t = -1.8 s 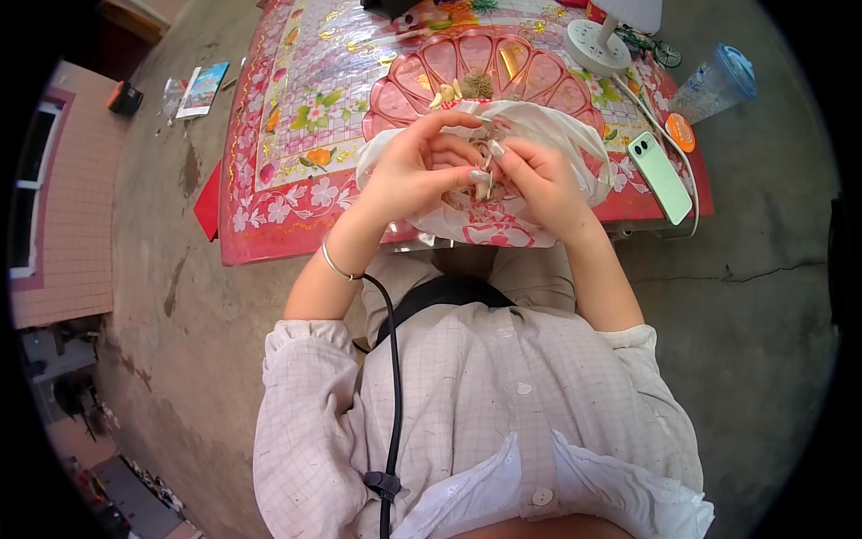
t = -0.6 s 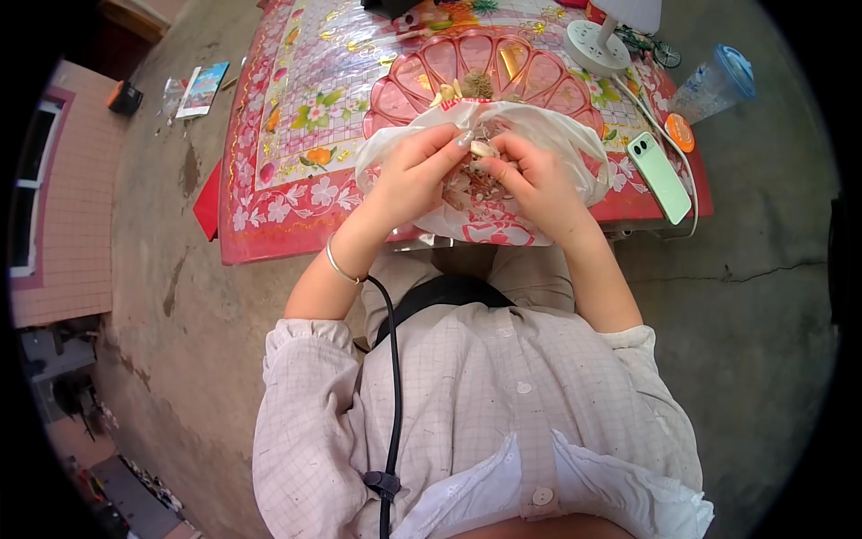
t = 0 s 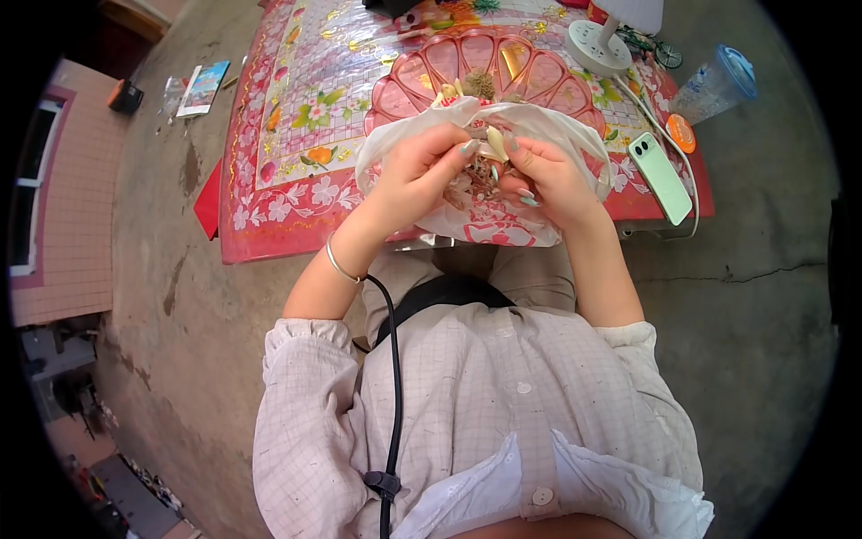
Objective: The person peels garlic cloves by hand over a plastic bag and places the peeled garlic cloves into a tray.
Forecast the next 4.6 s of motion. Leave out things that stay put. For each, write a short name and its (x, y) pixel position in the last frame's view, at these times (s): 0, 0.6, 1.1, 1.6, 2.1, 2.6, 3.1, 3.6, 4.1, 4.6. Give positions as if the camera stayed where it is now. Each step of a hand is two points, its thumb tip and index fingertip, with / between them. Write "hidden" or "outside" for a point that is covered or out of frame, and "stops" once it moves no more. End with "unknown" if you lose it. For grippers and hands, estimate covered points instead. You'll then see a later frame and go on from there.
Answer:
garlic clove: (496, 141) (486, 167) (500, 162) (503, 168) (483, 157) (491, 159) (486, 155) (485, 165) (486, 178) (479, 188)
left hand: (468, 149)/(475, 148) (468, 173)/(459, 174) (461, 173)/(451, 170) (490, 179)/(495, 139) (478, 172)/(473, 155) (469, 167)/(475, 151) (467, 162)/(475, 151) (461, 170)/(469, 162) (460, 180)/(469, 174) (446, 194)/(463, 185)
right hand: (510, 139)/(492, 166) (494, 148)/(483, 178) (502, 137)/(489, 158) (505, 133)/(493, 164) (511, 131)/(499, 161) (499, 143)/(496, 162) (486, 164)/(475, 151) (482, 184)/(476, 164) (470, 197)/(478, 174) (469, 208)/(479, 188)

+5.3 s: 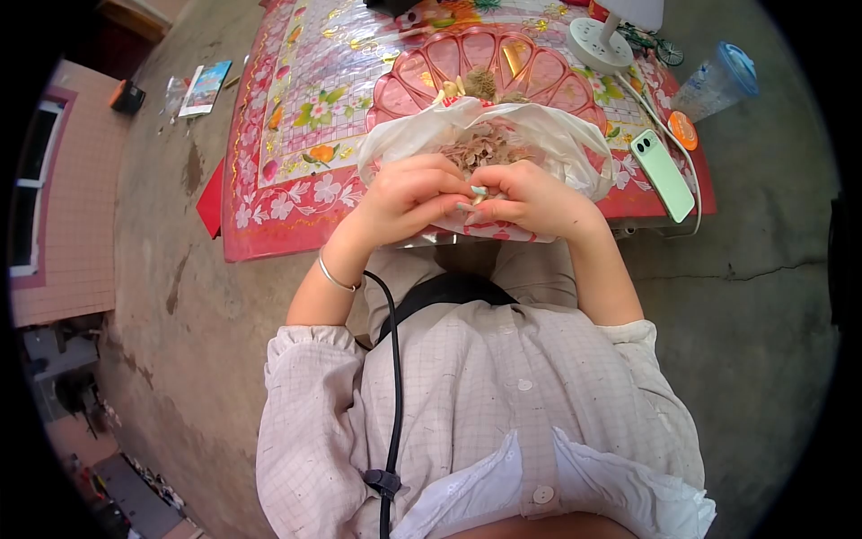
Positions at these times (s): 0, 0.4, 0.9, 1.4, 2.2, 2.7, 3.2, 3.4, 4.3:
garlic clove: (478, 197) (486, 191) (487, 162) (469, 156) (477, 160) (470, 152) (473, 148) (475, 145) (464, 134)
left hand: (459, 199)/(468, 186) (449, 161)/(446, 159) (447, 159)/(443, 150) (475, 168)/(474, 151) (464, 146)/(472, 146) (458, 133)/(465, 141) (460, 129)/(472, 132) (461, 131)/(476, 130) (438, 122)/(457, 114)
right hand: (473, 210)/(473, 195) (489, 204)/(467, 186) (489, 163)/(464, 159) (502, 137)/(493, 179) (487, 177)/(489, 168) (490, 177)/(487, 166) (493, 168)/(494, 158) (495, 168)/(493, 159) (495, 168)/(480, 158)

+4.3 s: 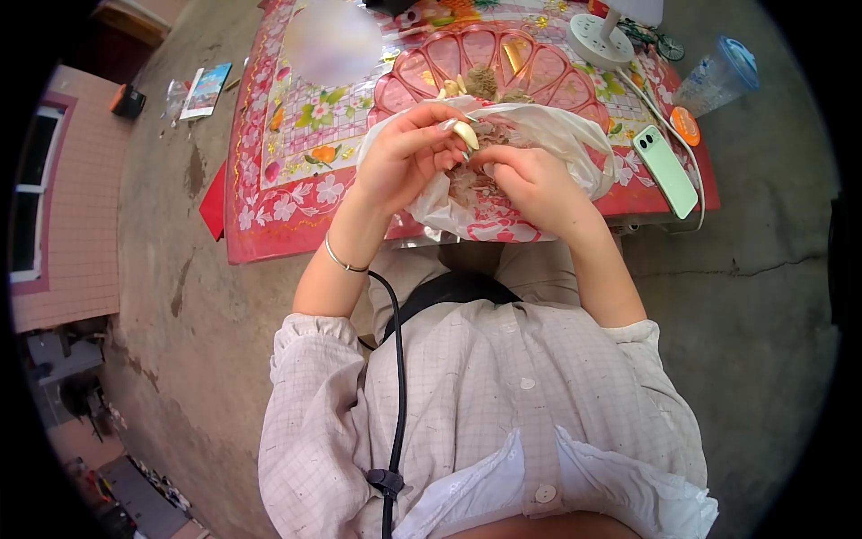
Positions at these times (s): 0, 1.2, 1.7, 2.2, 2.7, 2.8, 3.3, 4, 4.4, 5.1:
garlic clove: (466, 133) (488, 157) (494, 150) (493, 166) (482, 161) (481, 158) (487, 155) (486, 152) (497, 134) (482, 139)
left hand: (439, 122)/(458, 113) (475, 146)/(486, 143) (472, 145)/(484, 144) (476, 154)/(479, 155) (472, 138)/(469, 150) (471, 134)/(470, 146) (479, 148)/(476, 157) (465, 130)/(474, 133) (483, 158)/(474, 132) (477, 150)/(475, 141)
right hand: (497, 166)/(482, 157) (486, 171)/(488, 181) (482, 166)/(494, 161) (480, 185)/(498, 171) (484, 160)/(478, 172) (484, 162)/(481, 176) (483, 169)/(493, 179) (501, 150)/(485, 167) (514, 133)/(496, 150) (503, 148)/(492, 154)

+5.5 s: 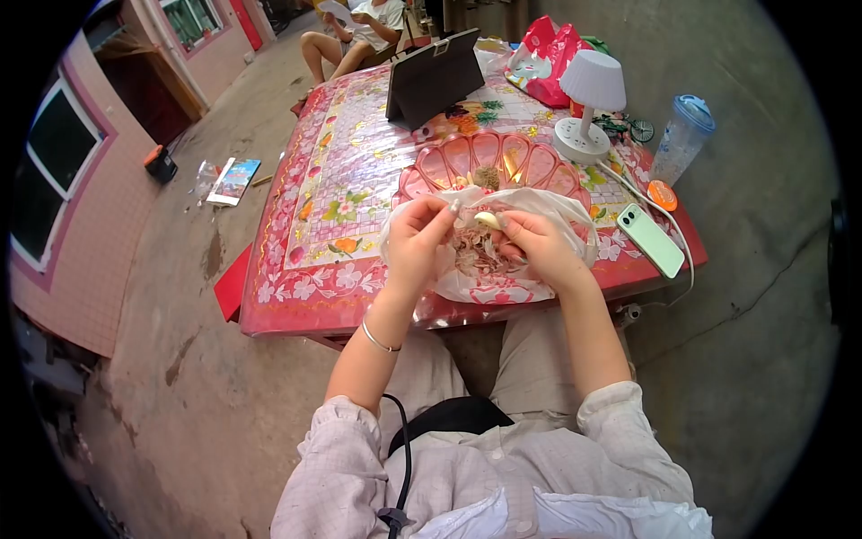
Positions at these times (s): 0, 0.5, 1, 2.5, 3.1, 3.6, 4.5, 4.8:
garlic clove: hidden hidden hidden (491, 215) (484, 230) (499, 233) (478, 211) (480, 211)
left hand: (453, 206)/(454, 212) (476, 223)/(477, 203) (470, 223)/(476, 225) (474, 225)/(477, 215) (488, 240)/(472, 238) (497, 231)/(505, 241) (471, 202)/(481, 215) (469, 203)/(481, 198)
right hand: (502, 216)/(494, 235) (507, 211)/(498, 231) (500, 221)/(492, 240) (495, 211)/(488, 214) (497, 229)/(491, 231) (505, 231)/(496, 219) (508, 218)/(510, 182) (509, 234)/(493, 232)

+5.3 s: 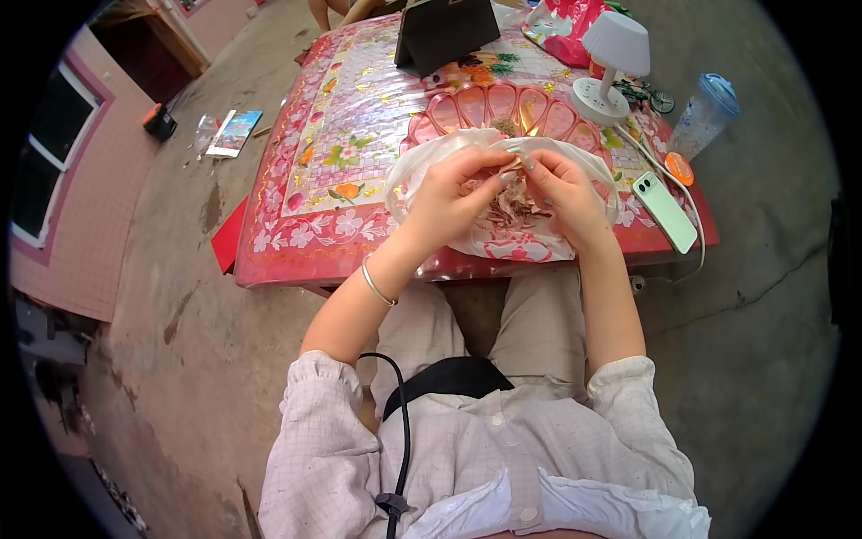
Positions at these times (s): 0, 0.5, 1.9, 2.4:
garlic clove: (515, 164) (515, 167) (484, 152) (515, 169)
left hand: (500, 175)/(510, 157) (501, 177)/(508, 160) (475, 145)/(486, 135) (505, 174)/(501, 144)
right hand: (528, 156)/(514, 167) (525, 165)/(517, 169) (512, 187)/(512, 180) (527, 170)/(517, 164)

